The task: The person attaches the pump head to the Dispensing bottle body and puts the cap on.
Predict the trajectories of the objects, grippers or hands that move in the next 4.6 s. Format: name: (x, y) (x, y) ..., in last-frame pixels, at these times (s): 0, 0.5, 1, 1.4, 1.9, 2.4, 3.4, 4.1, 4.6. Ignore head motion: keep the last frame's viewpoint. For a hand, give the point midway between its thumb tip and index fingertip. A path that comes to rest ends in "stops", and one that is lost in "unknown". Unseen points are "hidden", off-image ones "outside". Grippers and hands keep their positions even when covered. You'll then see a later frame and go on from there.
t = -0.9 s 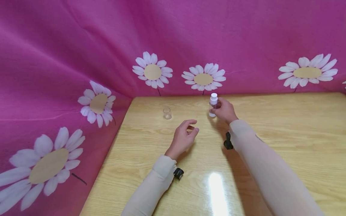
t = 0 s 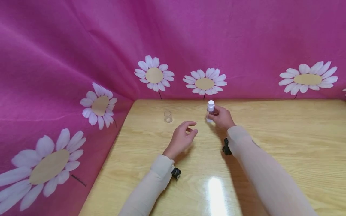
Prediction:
clear plastic cap: (168, 116) (168, 116) (168, 116) (168, 116) (169, 116) (169, 117) (171, 110) (177, 109) (178, 106)
left hand: (197, 125) (178, 112) (165, 111) (166, 114) (172, 115) (173, 115) (174, 107) (178, 109) (180, 105)

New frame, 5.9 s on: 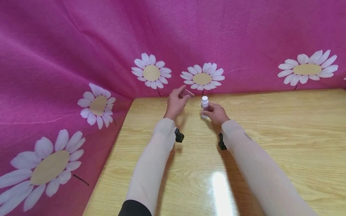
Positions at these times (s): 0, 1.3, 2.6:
clear plastic cap: (189, 94) (202, 94) (205, 101)
left hand: (189, 91) (205, 93) (206, 99)

